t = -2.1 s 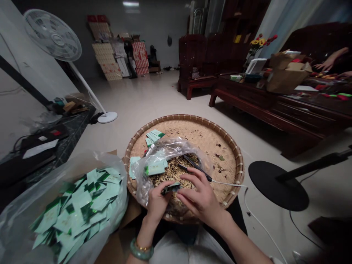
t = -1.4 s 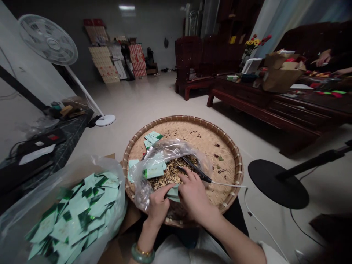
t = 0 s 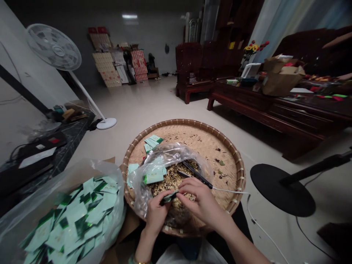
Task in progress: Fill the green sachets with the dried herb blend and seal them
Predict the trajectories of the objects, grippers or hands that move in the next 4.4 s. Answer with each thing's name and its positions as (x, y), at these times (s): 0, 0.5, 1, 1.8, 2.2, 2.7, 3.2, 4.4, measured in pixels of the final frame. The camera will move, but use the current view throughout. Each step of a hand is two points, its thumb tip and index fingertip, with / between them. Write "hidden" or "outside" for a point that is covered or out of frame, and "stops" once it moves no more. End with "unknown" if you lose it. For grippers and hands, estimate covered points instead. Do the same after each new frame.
left hand: (170, 199)/(174, 193) (169, 199)/(171, 192) (168, 200)/(173, 193) (172, 200)/(174, 194) (169, 202)/(174, 195) (173, 198)/(173, 194) (172, 198)/(170, 193) (180, 198)/(179, 192)
right hand: (178, 194)/(177, 198) (184, 184)/(181, 185) (176, 202)/(175, 198) (177, 193)/(176, 199) (183, 197)/(183, 199) (182, 186)/(180, 186) (174, 187)/(172, 185) (176, 185)/(179, 188)

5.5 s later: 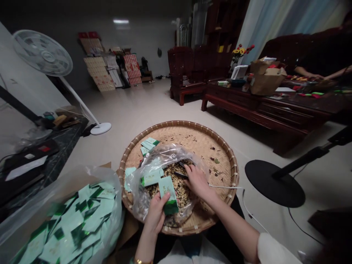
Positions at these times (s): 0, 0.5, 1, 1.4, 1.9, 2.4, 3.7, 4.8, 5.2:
green sachet: (168, 195) (169, 197) (174, 203) (173, 204) (173, 205) (173, 207) (175, 208) hidden hidden
black handheld heat sealer: (184, 173) (184, 176) (181, 184) (180, 184) (180, 186) (181, 187) (192, 178) stops
left hand: (172, 193)/(173, 190) (177, 199)/(173, 192) (177, 197)/(177, 196) (171, 192)/(176, 198) (170, 192)/(174, 200) (170, 192)/(173, 203) (171, 197)/(171, 210) (151, 181)/(152, 176) (151, 181)/(151, 174)
right hand: (187, 178)/(184, 166) (188, 182)/(182, 172) (182, 186)/(177, 184) (181, 186)/(177, 185) (182, 189)/(180, 190) (182, 187)/(182, 191) (173, 182)/(177, 189) (177, 199)/(175, 201) (177, 201)/(174, 202)

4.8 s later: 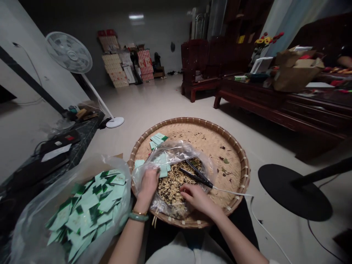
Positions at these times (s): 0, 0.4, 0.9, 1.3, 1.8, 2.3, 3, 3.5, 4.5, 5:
green sachet: hidden hidden hidden (162, 173) (162, 173) (163, 173) (176, 182) (179, 196) (179, 201) (183, 203)
left hand: (158, 173)/(159, 169) (158, 173)/(158, 167) (157, 172)/(158, 168) (156, 172)/(156, 168) (156, 172)/(156, 169) (157, 171)/(157, 169) (171, 180)/(172, 180) (179, 187)/(174, 183) (180, 190)/(175, 184) (182, 192)/(179, 188)
right hand: (182, 193)/(180, 194) (181, 194)/(179, 195) (181, 195)/(179, 196) (182, 195)/(180, 196) (182, 196)/(180, 196) (182, 196)/(179, 197) (185, 183)/(182, 168) (186, 187)/(180, 176) (185, 189)/(180, 178) (188, 186)/(185, 182)

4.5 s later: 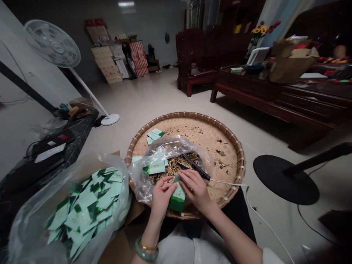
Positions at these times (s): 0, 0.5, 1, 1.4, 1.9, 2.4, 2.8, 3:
green sachet: (177, 194) (181, 196) (178, 188) (177, 188) (178, 184) (181, 188) (179, 186) (175, 188)
left hand: (177, 184)/(173, 178) (180, 186)/(177, 183) (178, 187)/(176, 184) (176, 191)/(177, 191) (169, 182)/(171, 179) (177, 194)/(178, 178) (175, 194)/(178, 178) (171, 196)/(176, 181)
right hand: (183, 182)/(178, 173) (185, 180)/(182, 176) (187, 181)/(185, 182) (188, 184)/(185, 186) (182, 190)/(178, 184) (182, 182)/(176, 190) (182, 182)/(177, 187) (178, 187)/(173, 188)

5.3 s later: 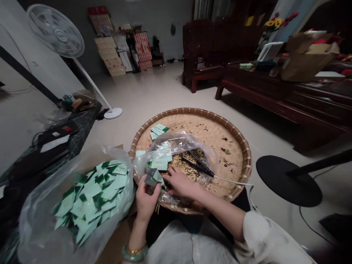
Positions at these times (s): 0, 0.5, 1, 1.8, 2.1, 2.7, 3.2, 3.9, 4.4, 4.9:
green sachet: hidden (156, 178) (159, 177) (161, 177) (161, 177) (163, 176) (165, 176) (179, 172) stops
right hand: (169, 193)/(164, 177) (176, 184)/(173, 179) (185, 178)/(179, 167) (190, 189)/(181, 172) (192, 185)/(182, 167) (184, 182)/(178, 167) (184, 176)/(178, 174) (196, 153)/(192, 153) (190, 157)/(182, 157) (196, 156)/(186, 158)

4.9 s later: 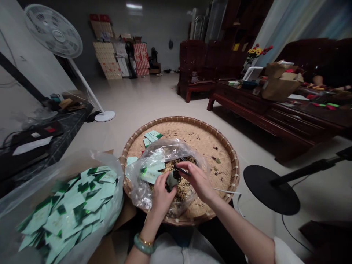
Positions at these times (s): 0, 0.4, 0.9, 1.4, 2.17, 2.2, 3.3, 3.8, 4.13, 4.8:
green sachet: (172, 181) (165, 179) (166, 180) (170, 180) (169, 183) (170, 183) (174, 176) (181, 181) (173, 191) (172, 185)
left hand: (172, 186)/(171, 172) (167, 183)/(165, 172) (167, 184)/(165, 173) (169, 185)/(168, 172) (169, 187)/(169, 173) (169, 187)/(170, 173) (169, 184)/(167, 175) (177, 189)/(174, 181) (180, 194)/(180, 186) (179, 193)/(177, 185)
right hand: (189, 164)/(179, 166) (179, 194)/(174, 177) (181, 182)/(177, 178) (178, 172)/(174, 168) (179, 175)/(173, 168) (177, 176)/(172, 169) (183, 173)/(186, 181) (182, 183)/(185, 186) (180, 197)/(176, 197) (179, 187)/(177, 176)

